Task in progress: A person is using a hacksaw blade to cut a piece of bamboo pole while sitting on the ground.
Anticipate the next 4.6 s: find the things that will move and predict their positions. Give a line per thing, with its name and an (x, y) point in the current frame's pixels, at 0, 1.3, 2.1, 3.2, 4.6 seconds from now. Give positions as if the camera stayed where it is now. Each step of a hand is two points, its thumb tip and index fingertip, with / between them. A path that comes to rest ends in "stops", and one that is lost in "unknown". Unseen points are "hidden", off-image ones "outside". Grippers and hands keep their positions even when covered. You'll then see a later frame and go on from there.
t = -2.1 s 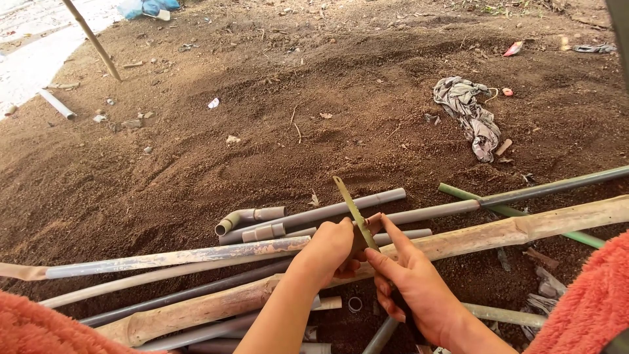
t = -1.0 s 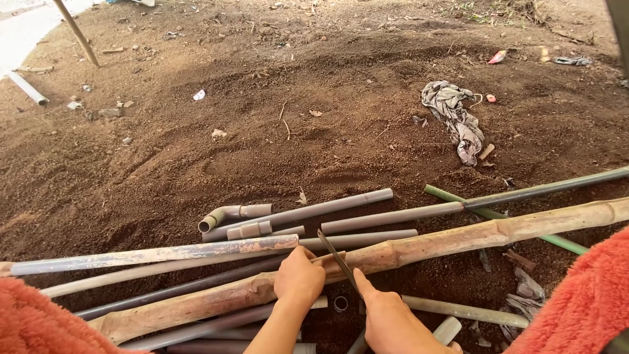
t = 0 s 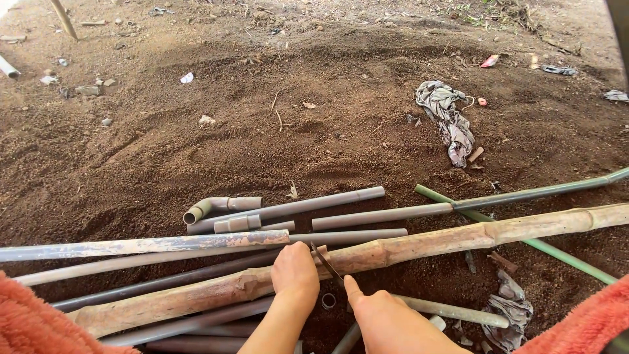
hacksaw blade: (340, 279) (350, 288) (337, 277) (334, 271) (342, 276)
right hand: (375, 334)/(350, 281) (387, 336)/(362, 290) (370, 327)/(346, 280) (366, 328)/(340, 274) (379, 329)/(349, 279)

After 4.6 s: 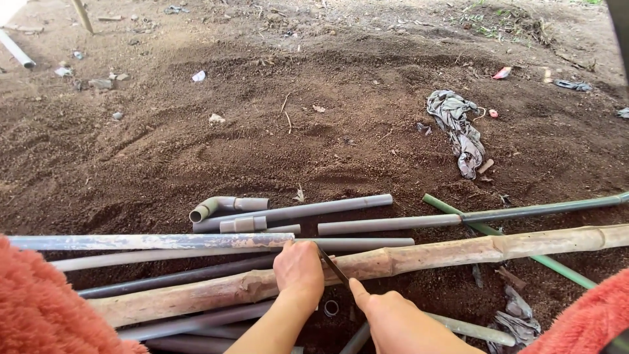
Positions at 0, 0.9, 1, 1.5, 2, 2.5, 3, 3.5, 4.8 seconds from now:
hacksaw blade: (346, 280) (342, 278) (344, 282) (338, 277) (326, 286) (345, 278) (340, 278) (341, 278) (342, 271)
left hand: (309, 256)/(311, 263) (309, 256)/(313, 261) (321, 256)/(310, 263) (316, 258)/(309, 265) (325, 255)/(308, 266) (325, 255)/(314, 266) (308, 258)/(310, 263) (323, 255)/(311, 264) (313, 261)/(314, 266)
right hand: (382, 336)/(353, 283) (369, 325)/(350, 287) (376, 331)/(355, 287) (372, 339)/(348, 281) (353, 339)/(331, 295) (379, 342)/(356, 281) (368, 347)/(346, 282) (368, 350)/(347, 282) (367, 306)/(349, 289)

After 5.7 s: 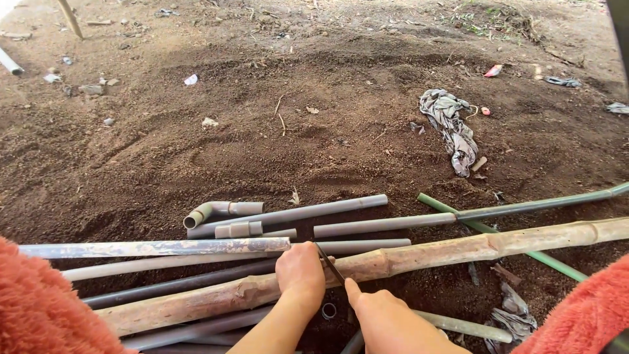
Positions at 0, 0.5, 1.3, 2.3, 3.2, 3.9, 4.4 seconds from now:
hacksaw blade: (342, 280) (337, 280) (345, 277) (391, 224) (378, 240) (381, 247) (383, 243)
short gray-brown PVC pipe piece: (317, 265) (316, 262) (313, 264) (362, 231) (357, 236) (364, 240) (367, 237)
left hand: (325, 261)/(316, 272) (315, 258)/(310, 266) (309, 263)/(311, 268) (352, 234)/(354, 233) (362, 244)/(351, 237) (381, 229)/(359, 261) (387, 228)/(357, 260)
right hand: (375, 334)/(349, 283) (349, 289)/(359, 322) (358, 299)/(353, 309) (408, 224)/(382, 223) (399, 246)/(373, 218) (395, 256)/(373, 214) (395, 256)/(379, 207)

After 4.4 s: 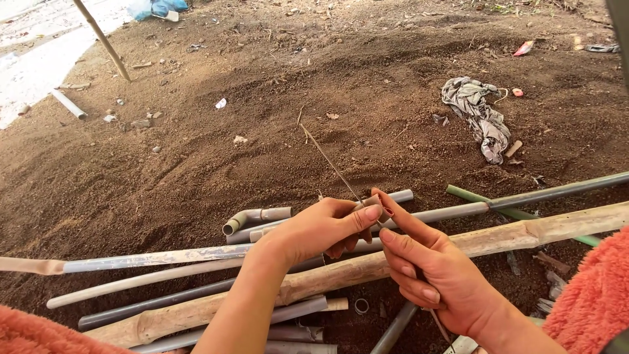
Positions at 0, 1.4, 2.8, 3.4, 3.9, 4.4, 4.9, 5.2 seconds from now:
hacksaw blade: (379, 224) (369, 235) (361, 262) (360, 264) (340, 252) (337, 248) (340, 241) (338, 237)
short gray-brown PVC pipe piece: (363, 219) (341, 210) (336, 234) (320, 227) (317, 220) (314, 225) (315, 217) (312, 215)
left hand: (378, 208)/(356, 243) (342, 187)/(359, 211) (335, 211)/(347, 242) (323, 199)/(327, 239) (324, 200)/(320, 238) (325, 200)/(322, 236) (296, 203)/(322, 235) (299, 203)/(305, 229)
right hand: (390, 235)/(375, 190) (374, 259)/(389, 210) (364, 279)/(362, 285) (373, 289)/(378, 238) (360, 295)/(343, 259) (358, 295)/(338, 261) (365, 285)/(341, 254) (365, 282)/(339, 247)

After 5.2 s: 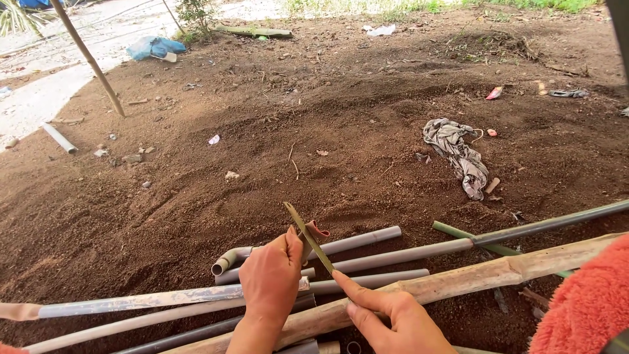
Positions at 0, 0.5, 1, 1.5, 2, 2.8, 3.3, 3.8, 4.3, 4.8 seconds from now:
hacksaw blade: (331, 268) (343, 269) (346, 276) (354, 283) (351, 290) (352, 306) (349, 310) (350, 312) (352, 299) (348, 308)
short gray-brown PVC pipe piece: (306, 245) (313, 250) (313, 258) (320, 263) (323, 269) (326, 288) (318, 288) (319, 288) (338, 294) (334, 311)
left hand: (293, 233)/(298, 259) (298, 238)/(302, 270) (308, 272)/(316, 259) (307, 271)/(313, 265) (307, 279)/(313, 283) (329, 297)/(326, 304) (331, 270)/(322, 310) (314, 288)/(328, 295) (330, 298)/(333, 306) (325, 312)/(327, 318)
right hand: (358, 315)/(332, 278) (370, 306)/(351, 268) (387, 321)/(383, 303) (392, 329)/(388, 328) (380, 340)/(379, 331) outside/(382, 339) outside/(379, 339) (378, 352)/(379, 339) (376, 347)/(373, 334) (371, 348)/(367, 341)

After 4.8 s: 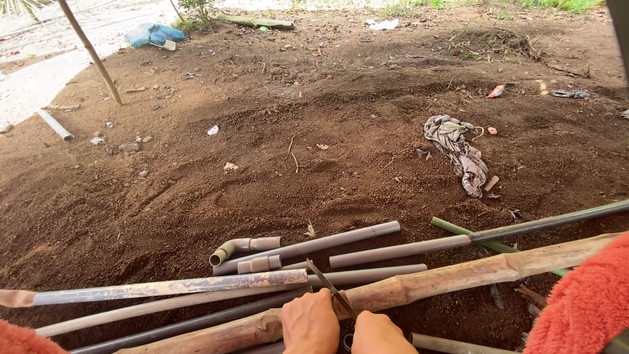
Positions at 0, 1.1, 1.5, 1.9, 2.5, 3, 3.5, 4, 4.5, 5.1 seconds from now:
hacksaw blade: (345, 304) (345, 302) (337, 292) (340, 280) (339, 291) (340, 290) (340, 292) (337, 290) (339, 296) (336, 295)
short gray-brown PVC pipe piece: (331, 306) (311, 292) (320, 295) (321, 280) stops
left hand: (322, 307)/(324, 313) (315, 296)/(314, 291) (329, 303)/(320, 281) (319, 290)/(317, 284) (314, 282)/(317, 290) (314, 289)/(316, 292) (312, 284)/(316, 292) (316, 288)/(317, 294) stops
right hand: (367, 343)/(363, 336) (363, 329)/(363, 332) (380, 347)/(344, 287) (379, 344)/(351, 281) outside/(347, 297) (391, 350)/(347, 296) (389, 348)/(349, 299) (371, 342)/(347, 295) (383, 353)/(349, 302) (365, 351)/(344, 302)

